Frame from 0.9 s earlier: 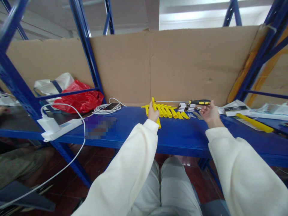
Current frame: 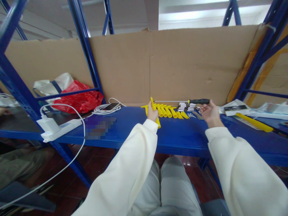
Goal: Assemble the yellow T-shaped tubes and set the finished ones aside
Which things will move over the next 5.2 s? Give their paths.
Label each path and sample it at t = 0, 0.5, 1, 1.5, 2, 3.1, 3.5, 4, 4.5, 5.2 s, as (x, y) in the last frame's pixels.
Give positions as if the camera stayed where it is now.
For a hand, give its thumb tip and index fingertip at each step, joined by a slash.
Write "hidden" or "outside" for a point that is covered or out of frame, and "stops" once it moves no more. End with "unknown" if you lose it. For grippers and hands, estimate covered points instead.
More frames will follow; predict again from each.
right hand: (209, 96)/(208, 103) (207, 97)/(208, 104) (207, 92)/(205, 102) (204, 94)/(203, 103) (203, 95)/(203, 102) (208, 92)/(208, 102) (207, 94)/(207, 103) (209, 93)/(208, 104) unknown

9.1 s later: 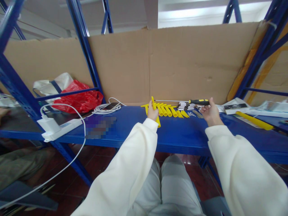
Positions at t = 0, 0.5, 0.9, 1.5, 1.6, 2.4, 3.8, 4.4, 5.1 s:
black and yellow screwdriver: (191, 101) (191, 101) (192, 102) (191, 108) (190, 109) (186, 116) (183, 117) stops
yellow T-shaped tube: (156, 112) (156, 112) (156, 111) (156, 111) (156, 111) (159, 116) stops
left hand: (158, 109)/(151, 99) (159, 109)/(152, 99) (159, 109)/(153, 98) (157, 113)/(155, 102) (157, 113)/(157, 104) (159, 114)/(161, 110) (154, 109)/(154, 104) stops
right hand: (209, 93)/(210, 104) (209, 93)/(209, 103) (208, 94)/(210, 105) (208, 102)/(211, 106) (208, 103)/(210, 106) (196, 115)/(201, 111) (194, 103)/(192, 104) (197, 105)/(196, 104) (204, 109)/(203, 110)

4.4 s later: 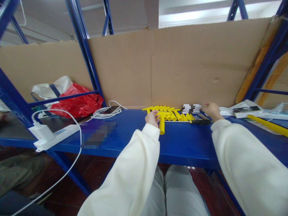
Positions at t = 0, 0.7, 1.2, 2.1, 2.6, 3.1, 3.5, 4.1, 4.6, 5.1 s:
yellow T-shaped tube: (162, 122) (162, 122) (162, 123) (162, 122) (155, 116) (147, 114) (157, 112) (168, 114) (177, 116) (180, 121)
black and white packaging sleeve: hidden (209, 112) (210, 108) (181, 94) (174, 106) (174, 112) (173, 110) stops
left hand: (158, 114)/(156, 109) (157, 115)/(155, 109) (157, 114)/(155, 109) (164, 117)/(158, 113) (153, 110)/(153, 109) (145, 108)/(142, 109) (156, 110)/(155, 108) (162, 109)/(161, 110) (162, 109)/(164, 110) (163, 107)/(166, 108)
right hand: (204, 108)/(202, 107) (212, 112)/(210, 113) (209, 112)/(207, 110) (185, 102)/(190, 101) (179, 109)/(185, 109) (178, 111)/(184, 111) (176, 113)/(183, 113) (175, 112)/(183, 112) stops

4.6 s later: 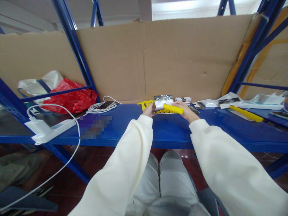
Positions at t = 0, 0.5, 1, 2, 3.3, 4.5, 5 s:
yellow T-shaped tube: (168, 108) (171, 112) (170, 112) (175, 113) (168, 115) (174, 117) (176, 117)
left hand: (155, 102)/(156, 103) (155, 100)/(158, 101) (154, 96)/(157, 100) (162, 105)/(159, 97) (160, 107)/(157, 99) (163, 109)/(159, 101) (162, 108)/(158, 100)
right hand: (167, 103)/(174, 104) (168, 104)/(174, 103) (169, 103)/(174, 102) (173, 103)/(178, 102) (167, 107)/(175, 102) (163, 113)/(165, 108) (166, 114)/(164, 109)

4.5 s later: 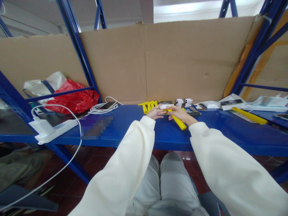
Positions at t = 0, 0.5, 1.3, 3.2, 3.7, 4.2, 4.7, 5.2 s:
yellow T-shaped tube: (176, 119) (178, 119) (199, 107) (239, 111) (241, 113) (247, 115) stops
black and white packaging sleeve: (166, 106) (167, 106) (193, 90) (231, 104) stops
left hand: (164, 110)/(161, 102) (164, 110)/(159, 101) (161, 108)/(159, 103) (170, 119)/(174, 116) (170, 118)/(173, 118) (149, 110)/(152, 106) (147, 116)/(147, 111) (145, 109)/(142, 107)
right hand: (164, 114)/(166, 109) (167, 115)/(165, 110) (191, 102)/(188, 97) (231, 110)/(232, 110) (235, 107)/(241, 105) (209, 85)/(207, 82) (183, 107)/(181, 107) (183, 108)/(180, 108)

